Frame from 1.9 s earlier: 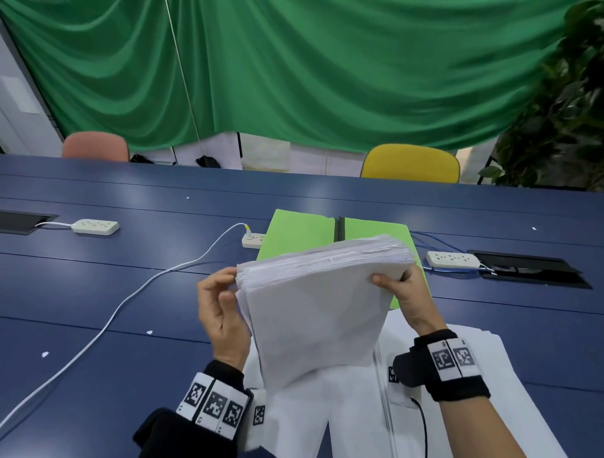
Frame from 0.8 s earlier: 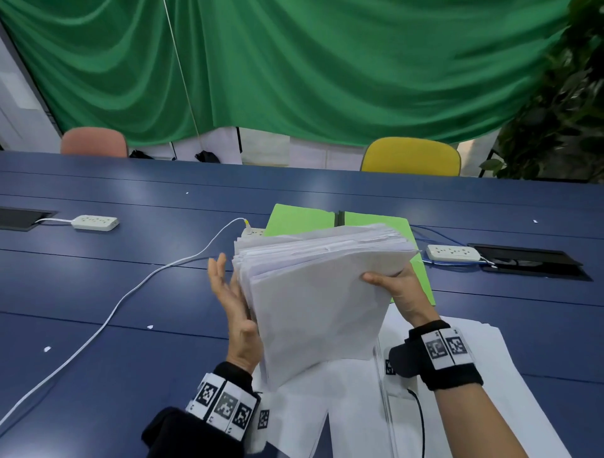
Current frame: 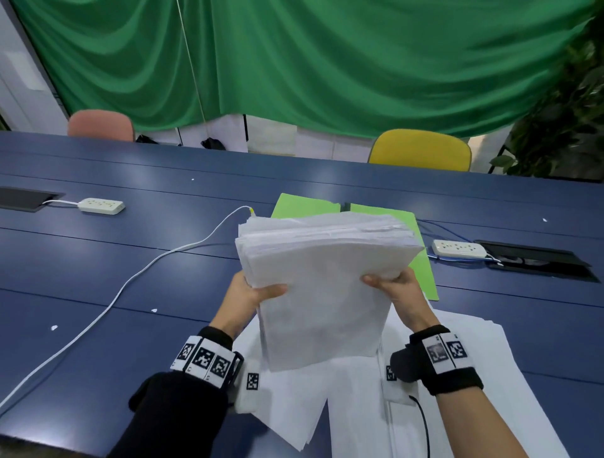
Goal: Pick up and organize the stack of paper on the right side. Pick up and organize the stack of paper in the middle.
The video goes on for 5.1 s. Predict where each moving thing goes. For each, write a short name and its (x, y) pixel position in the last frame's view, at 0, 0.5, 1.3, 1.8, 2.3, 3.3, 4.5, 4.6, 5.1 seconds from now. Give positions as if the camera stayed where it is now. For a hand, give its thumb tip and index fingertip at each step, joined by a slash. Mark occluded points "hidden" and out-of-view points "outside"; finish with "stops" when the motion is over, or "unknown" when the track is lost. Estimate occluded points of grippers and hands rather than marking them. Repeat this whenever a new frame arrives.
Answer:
thick stack of white paper: (325, 289) (323, 285) (318, 284) (331, 324) (307, 333) (315, 300) (291, 274) (306, 253) (310, 276)
left hand: (292, 289)/(287, 268) (289, 273)/(272, 256) (283, 282)/(270, 267) (270, 326)/(289, 330) (252, 353)/(245, 337) (255, 303)/(241, 292) (246, 269)/(211, 264) (260, 248)/(232, 233) (285, 324)/(271, 308)
right hand: (357, 277)/(365, 260) (351, 279)/(357, 266) (349, 282)/(353, 274) (349, 348)/(369, 333) (386, 307)/(375, 320) (368, 300)/(372, 286) (330, 261)/(332, 248) (349, 257)/(351, 241) (332, 327)/(341, 319)

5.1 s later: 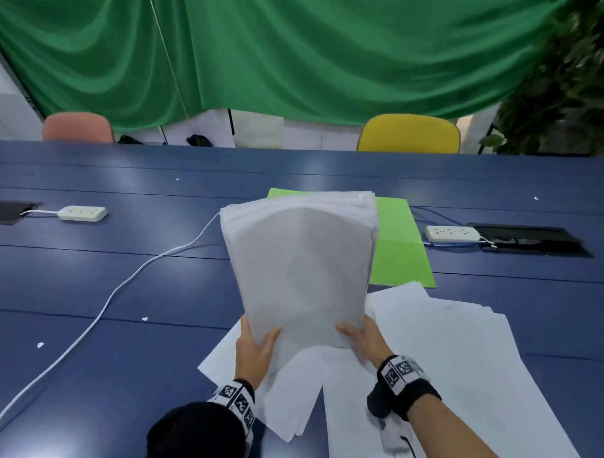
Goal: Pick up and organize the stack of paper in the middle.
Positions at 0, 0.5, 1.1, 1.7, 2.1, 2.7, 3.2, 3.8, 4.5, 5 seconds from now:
thick stack of white paper: (302, 274) (373, 176) (373, 233) (374, 231) (374, 232) (380, 264) (383, 330) (378, 343) (341, 338) (353, 298)
left hand: (279, 326)/(263, 310) (338, 220)/(327, 214) (345, 263)/(332, 261) (350, 257)/(338, 253) (344, 251)/(343, 252) (346, 278)/(340, 267) (351, 343)/(333, 339) (330, 325)/(337, 327) (293, 295)/(306, 313) (327, 283)/(320, 272)
right hand: (328, 324)/(336, 315) (402, 237)/(404, 229) (403, 270)/(408, 269) (410, 263)/(413, 262) (409, 253)/(403, 257) (403, 281)/(400, 278) (413, 338)/(413, 330) (409, 350)/(419, 347) (377, 339)/(378, 332) (370, 309)/(378, 307)

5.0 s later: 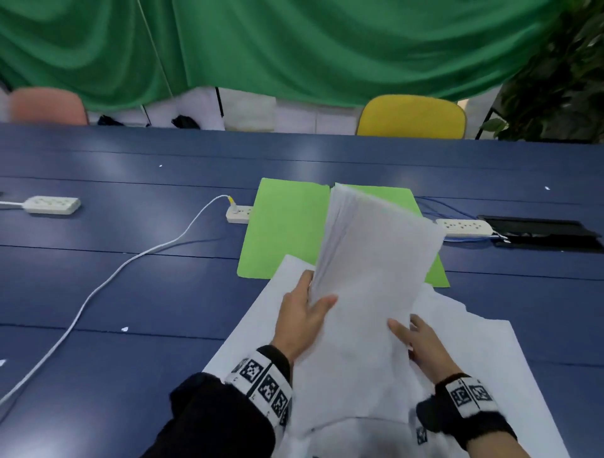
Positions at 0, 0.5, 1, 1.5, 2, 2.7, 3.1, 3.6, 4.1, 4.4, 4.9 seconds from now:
thick stack of white paper: (363, 307) (350, 248) (312, 266) (313, 254) (299, 279) (301, 289) (323, 228) (415, 313) (410, 347) stops
left hand: (336, 294)/(326, 279) (294, 269)/(284, 244) (273, 271)/(249, 244) (269, 247)/(252, 240) (256, 256)/(237, 254) (266, 312)/(250, 292) (288, 295)/(275, 263) (367, 310)/(351, 298) (367, 350)/(336, 341) (372, 345)/(339, 329) (373, 345)/(337, 322)
right hand: (381, 318)/(388, 313) (381, 272)/(382, 252) (347, 277)/(373, 240) (353, 244)/(371, 223) (332, 261)/(341, 244) (336, 304)/(342, 289) (369, 254)/(382, 243) (462, 312)/(465, 306) (437, 357)/(472, 364) stops

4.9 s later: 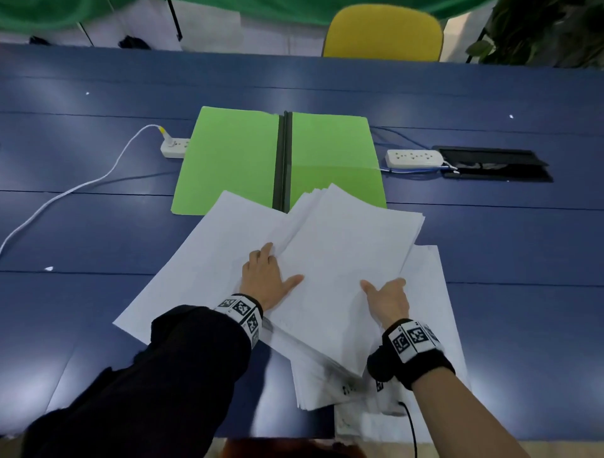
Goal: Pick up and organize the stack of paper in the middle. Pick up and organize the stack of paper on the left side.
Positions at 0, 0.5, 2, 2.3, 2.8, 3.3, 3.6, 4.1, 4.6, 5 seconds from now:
thick stack of white paper: (340, 272) (343, 273) (349, 282) (363, 258) (277, 102) (253, 210) (262, 216) (341, 283) (339, 273) (336, 270)
left hand: (302, 273)/(272, 254) (306, 269)/(271, 259) (323, 276)/(308, 256) (320, 257)/(318, 234) (215, 179)/(186, 159) (203, 195)/(176, 179) (238, 230)/(227, 217) (263, 262)/(257, 252) (278, 259)/(275, 259) (277, 255)/(274, 266)
right hand: (366, 280)/(398, 283) (366, 281)/(393, 285) (374, 286)/(399, 278) (373, 264)/(377, 266) (333, 163)/(343, 150) (299, 233)/(302, 225) (301, 229)/(305, 223) (366, 290)/(368, 295) (371, 276)/(377, 284) (371, 260)/(378, 260)

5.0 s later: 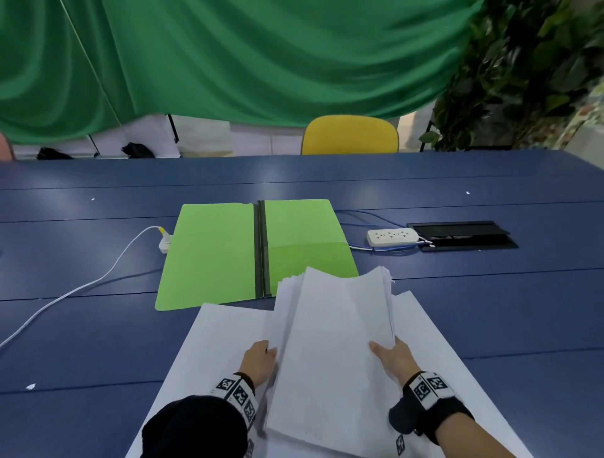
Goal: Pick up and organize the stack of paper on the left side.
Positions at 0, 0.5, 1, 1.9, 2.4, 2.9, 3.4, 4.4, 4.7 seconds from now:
thick stack of white paper: (335, 357) (327, 359) (326, 341) (276, 317) (274, 324) (300, 369) (299, 378) (212, 405) (170, 358)
loose pile of white paper: (217, 364) (217, 364) (217, 364) (217, 364) (217, 364) (206, 397) (199, 415) (194, 413) hidden
left hand: (274, 347)/(272, 360) (299, 354)/(283, 338) (282, 339)/(278, 319) (239, 337)/(226, 325) (230, 325)/(224, 310) (181, 389)/(159, 375) (176, 390)/(181, 375) (176, 398)/(163, 379) (125, 361)/(112, 349)
right hand: (368, 343)/(375, 341) (350, 348)/(359, 343) (358, 319)/(350, 325) (306, 320)/(310, 316) (310, 319)/(307, 306) (331, 362)/(332, 358) (332, 357)/(335, 353) (241, 370)/(257, 357) (200, 349)/(216, 330)

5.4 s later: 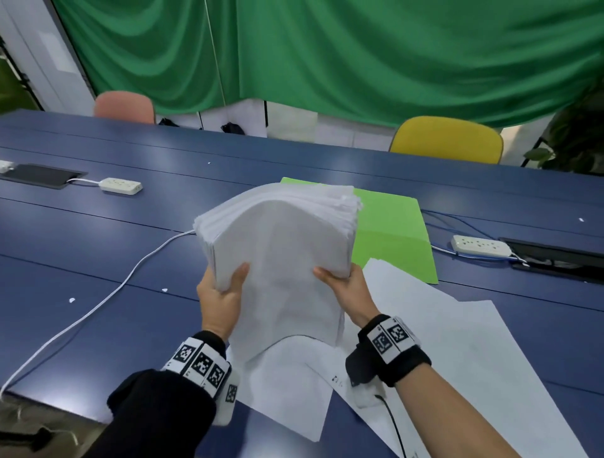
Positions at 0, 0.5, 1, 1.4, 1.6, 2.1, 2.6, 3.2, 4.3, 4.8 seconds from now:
thick stack of white paper: (281, 267) (316, 261) (363, 356) (362, 354) (362, 357) (368, 354) (369, 337) (370, 275) (386, 363) (378, 368)
single white paper sheet: (288, 389) (288, 389) (282, 351) (285, 311) (306, 236) (367, 337) (370, 327) hidden hidden hidden
left hand: (249, 262)/(237, 252) (264, 236)/(266, 234) (269, 335)/(252, 324) (248, 278)/(245, 275) (256, 242)/(250, 236) (336, 345)/(313, 326) (343, 317)/(304, 295) (338, 265)/(311, 249) (354, 362)/(341, 365) (348, 368)/(318, 370)
right hand: (312, 271)/(315, 261) (352, 264)/(351, 256) (397, 338)/(404, 337) (397, 336)/(403, 336) (396, 338)/(401, 338) (422, 323)/(400, 339) (401, 337)/(399, 320) (399, 278)/(406, 262) (401, 336)/(430, 327) (404, 347)/(416, 349)

